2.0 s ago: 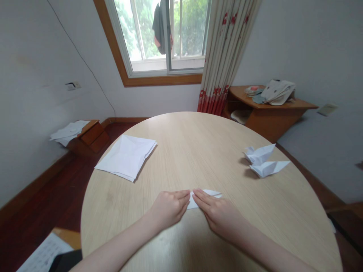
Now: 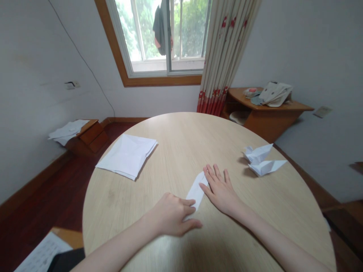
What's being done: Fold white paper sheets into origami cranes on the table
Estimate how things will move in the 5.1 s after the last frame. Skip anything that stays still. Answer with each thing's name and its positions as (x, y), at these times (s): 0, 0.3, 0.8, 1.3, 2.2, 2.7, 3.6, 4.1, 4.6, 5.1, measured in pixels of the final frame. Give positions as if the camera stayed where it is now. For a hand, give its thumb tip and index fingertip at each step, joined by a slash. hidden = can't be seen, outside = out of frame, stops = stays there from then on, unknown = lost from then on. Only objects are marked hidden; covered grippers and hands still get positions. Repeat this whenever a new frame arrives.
partly folded white paper crane: (196, 195) (199, 202) (197, 208) (194, 198) (194, 200) (195, 205) stops
left hand: (204, 226)/(191, 221) (199, 217)/(201, 220) (189, 208)/(200, 198) (186, 199)/(194, 190) (190, 194)/(192, 195) (192, 196)/(190, 199) (191, 195)/(189, 190) (190, 195)/(190, 178) stops
right hand: (200, 183)/(203, 168) (201, 184)/(198, 171) (200, 186)/(196, 172) (202, 193)/(188, 185) (199, 191)/(192, 193) (198, 193)/(195, 196) (197, 192)/(192, 180) (197, 191)/(190, 184) (195, 196)/(188, 187) (196, 193)/(188, 185)

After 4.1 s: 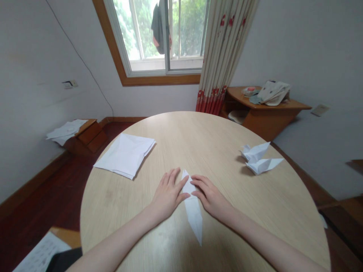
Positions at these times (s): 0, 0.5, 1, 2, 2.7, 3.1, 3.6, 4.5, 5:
partly folded white paper crane: (192, 205) (193, 205) (192, 203) (194, 202) (196, 203) (192, 196) (190, 191) (191, 184) (195, 193)
left hand: (188, 193)/(188, 176) (188, 194)/(186, 176) (187, 195)/(186, 175) (187, 195)/(186, 171) (190, 198)/(184, 171) (188, 201)/(182, 181) (190, 195)/(183, 185) (183, 187)/(187, 184) (183, 186)/(186, 189)
right hand: (195, 190)/(188, 183) (193, 195)/(186, 186) (194, 192)/(186, 184) (192, 192)/(185, 183) (190, 194)/(184, 185) (192, 191)/(186, 185) (195, 189)/(192, 191) (202, 192)/(192, 190) (202, 186)/(196, 185)

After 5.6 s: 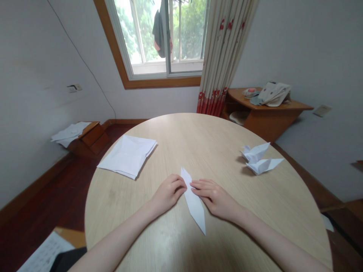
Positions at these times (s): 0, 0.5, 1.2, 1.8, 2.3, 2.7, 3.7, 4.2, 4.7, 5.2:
partly folded white paper crane: (193, 199) (192, 196) (191, 187) (191, 186) (190, 187) (190, 188) (189, 185) (192, 179) (193, 179) (194, 182)
left hand: (186, 188)/(187, 191) (186, 202)/(189, 194) (190, 195)/(188, 194) (189, 195)/(187, 180) (188, 194)/(189, 176) (189, 193)/(188, 177) (190, 195)/(188, 183) (192, 193)/(188, 173) (189, 188)/(186, 186) (192, 198)/(191, 190)
right hand: (200, 194)/(187, 193) (199, 196)/(188, 193) (195, 191)/(197, 196) (195, 192)/(192, 187) (195, 192)/(187, 179) (195, 192)/(186, 182) (196, 185)/(198, 193) (196, 184)/(202, 194) (196, 186)/(203, 195) (196, 189)/(202, 197)

